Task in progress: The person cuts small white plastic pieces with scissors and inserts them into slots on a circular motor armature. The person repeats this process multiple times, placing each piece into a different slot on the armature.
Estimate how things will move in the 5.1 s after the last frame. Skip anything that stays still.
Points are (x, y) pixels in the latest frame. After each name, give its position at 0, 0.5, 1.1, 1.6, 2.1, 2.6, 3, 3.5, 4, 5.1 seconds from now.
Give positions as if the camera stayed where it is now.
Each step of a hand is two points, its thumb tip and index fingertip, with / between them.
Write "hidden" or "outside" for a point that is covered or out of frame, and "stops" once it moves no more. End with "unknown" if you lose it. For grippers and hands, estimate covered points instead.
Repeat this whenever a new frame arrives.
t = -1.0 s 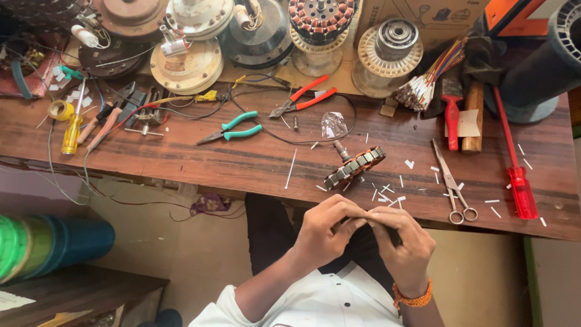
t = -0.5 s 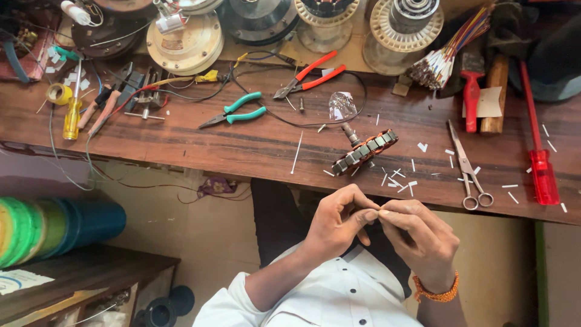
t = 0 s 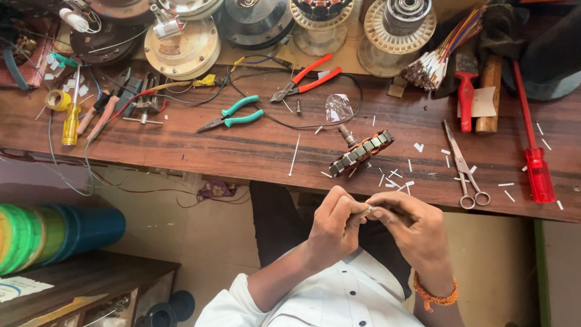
circular motor armature with copper windings: (360, 153) (360, 153) (360, 153) (367, 152) (373, 150) (374, 148) (374, 152) (380, 149) (386, 143) (402, 140)
small white plastic piece: (369, 208) (358, 222) (377, 191) (392, 165) (382, 158) (381, 154) (379, 160) (385, 155) (393, 147) (415, 143)
left hand: (365, 209)/(362, 208) (358, 224)/(356, 215) (363, 235)/(359, 229) (372, 166)/(367, 138) (373, 164)/(376, 136) (378, 160)/(383, 133) (376, 166)/(378, 139) (383, 160)/(384, 138) (390, 150)/(392, 129) (411, 147)/(407, 131)
right hand: (376, 211)/(375, 201) (366, 227)/(370, 219) (368, 232)/(366, 233) (400, 163)/(401, 161) (394, 159)/(388, 154) (391, 161)/(393, 150) (389, 163)/(389, 155) (399, 160)/(393, 153) (407, 154)/(398, 146) (418, 150)/(420, 143)

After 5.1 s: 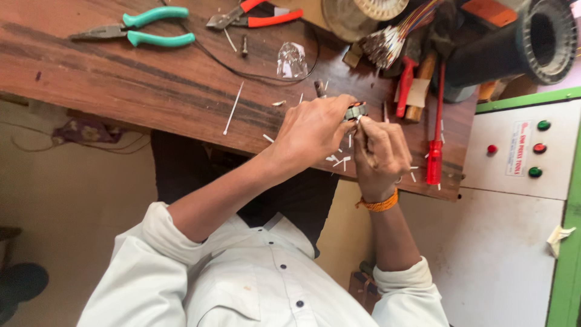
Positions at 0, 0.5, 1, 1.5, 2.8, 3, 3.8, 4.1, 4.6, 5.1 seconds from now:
circular motor armature with copper windings: (347, 113) (347, 112) (347, 109) (346, 102) (326, 128) (323, 124) (318, 134) (317, 138) (316, 151) (310, 147)
small white plastic piece: (359, 118) (359, 118) (358, 116) (356, 103) (334, 138) (330, 133) (324, 143) (324, 146) (321, 165) (315, 151)
left hand: (353, 121)/(352, 104) (350, 123)/(353, 105) (350, 120)/(355, 105) (350, 114)/(351, 97) (329, 145)/(338, 110) (327, 140)/(318, 105) (320, 146)/(315, 119) (322, 148)/(314, 125) (322, 170)/(315, 141) (316, 161)/(303, 139)
right hand: (358, 125)/(365, 119) (363, 128)/(361, 119) (364, 123)/(366, 116) (362, 118)/(362, 109) (331, 141)/(347, 112) (328, 137)/(342, 111) (327, 141)/(336, 115) (325, 143)/(335, 120) (323, 162)/(336, 135) (321, 160)/(335, 127)

